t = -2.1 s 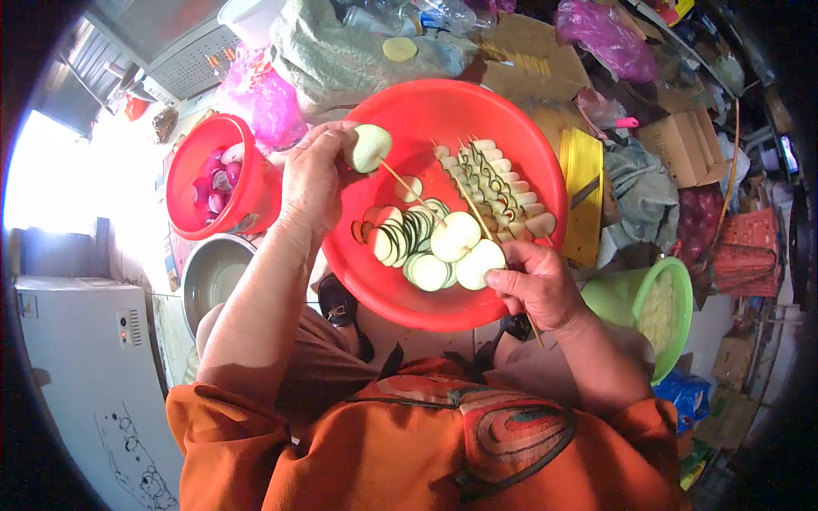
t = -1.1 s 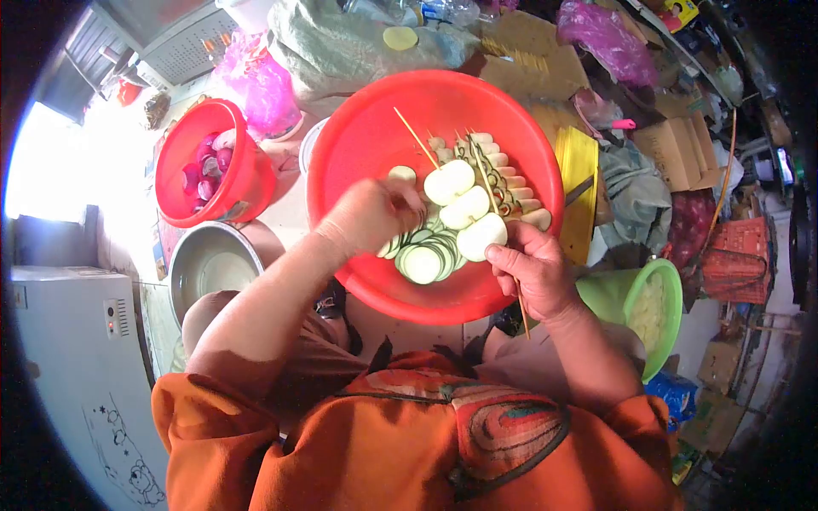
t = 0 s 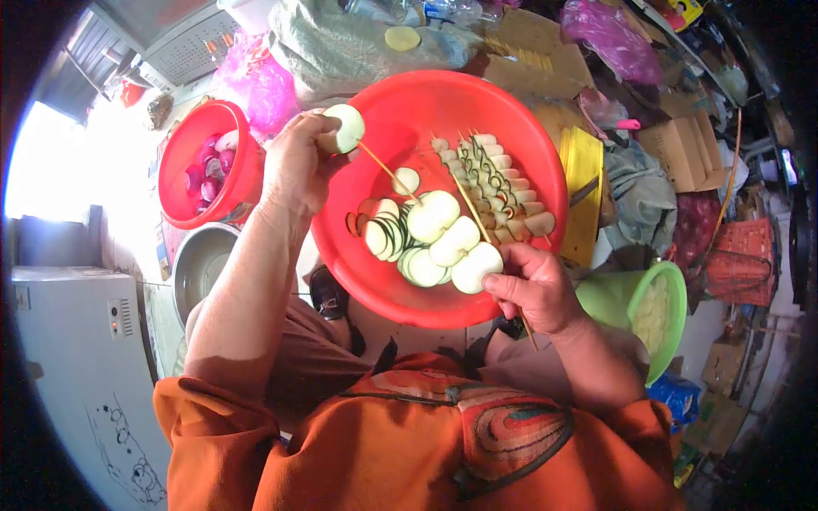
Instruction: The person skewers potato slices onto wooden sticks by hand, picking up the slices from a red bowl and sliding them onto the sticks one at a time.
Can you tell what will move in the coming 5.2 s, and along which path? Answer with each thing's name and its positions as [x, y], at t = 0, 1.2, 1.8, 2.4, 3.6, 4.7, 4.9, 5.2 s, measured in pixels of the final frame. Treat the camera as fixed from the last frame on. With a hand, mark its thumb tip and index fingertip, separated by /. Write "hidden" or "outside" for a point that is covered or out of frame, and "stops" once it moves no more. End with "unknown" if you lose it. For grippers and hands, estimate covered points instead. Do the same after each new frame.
wooden skewer with slices: [432, 215] [457, 189] [451, 204] [439, 212] [461, 188] [459, 194] [454, 198] [446, 204]
bare wooden skewer: [495, 254] [511, 241] [510, 249] [500, 252] [513, 236] [513, 237] [512, 240] [510, 245]
pale round vegetable slice: [433, 215] [460, 191] [454, 205] [441, 215] [464, 192] [460, 195] [457, 201] [452, 210]
pale round vegetable slice: [341, 128] [438, 162] [429, 177] [415, 187] [444, 165] [441, 171] [436, 176] [428, 184]
pale round vegetable slice: hidden hidden [406, 204] [355, 128] [427, 141] [423, 149] [417, 153] [407, 161]
left hand: [328, 119]/[336, 112] [403, 166]/[406, 170] [402, 181]/[402, 181] [343, 117]/[346, 111] [389, 149]/[393, 155] [426, 259]/[416, 247] [423, 258]/[415, 247] [369, 140]/[370, 140]
right hand: [489, 279]/[480, 271] [501, 262]/[495, 256] [504, 271]/[496, 265] [496, 279]/[489, 272] [506, 262]/[497, 252] [507, 261]/[500, 255] unknown

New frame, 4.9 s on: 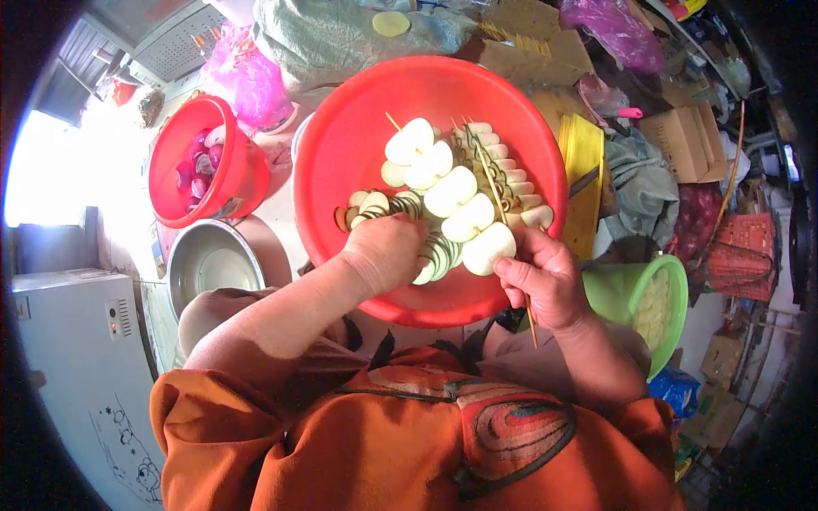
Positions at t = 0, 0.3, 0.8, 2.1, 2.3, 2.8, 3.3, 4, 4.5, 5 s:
wooden skewer with slices: [444, 193] [435, 199] [428, 205] [430, 195] [434, 191] [437, 191] [439, 188] [440, 189] [436, 190] [455, 177]
pale round vegetable slice: [447, 196] [441, 206] [434, 210] [437, 202] [441, 197] [441, 198] [443, 194] [450, 198] [448, 198] [463, 187]
pale round vegetable slice: [424, 170] [415, 179] [408, 186] [413, 176] [418, 170] [425, 176] [427, 171] [430, 177] [426, 181] [445, 165]
pale round vegetable slice: [403, 145] [392, 154] [383, 162] [394, 155] [399, 149] [412, 161] [414, 154] [411, 159] [408, 161] [429, 144]
pale round vegetable slice: hidden [362, 135] [341, 124] [379, 139] [387, 127] [395, 139] [396, 136] [394, 139] [390, 142] [413, 124]
left hand: [414, 254]/[406, 243] [354, 132]/[355, 132] [327, 111]/[334, 106] [367, 118]/[383, 126] [385, 124]/[392, 122] [407, 146]/[399, 131] [426, 165]/[436, 161] [445, 197]/[448, 170] [450, 212]/[450, 182] [367, 168]/[362, 147]

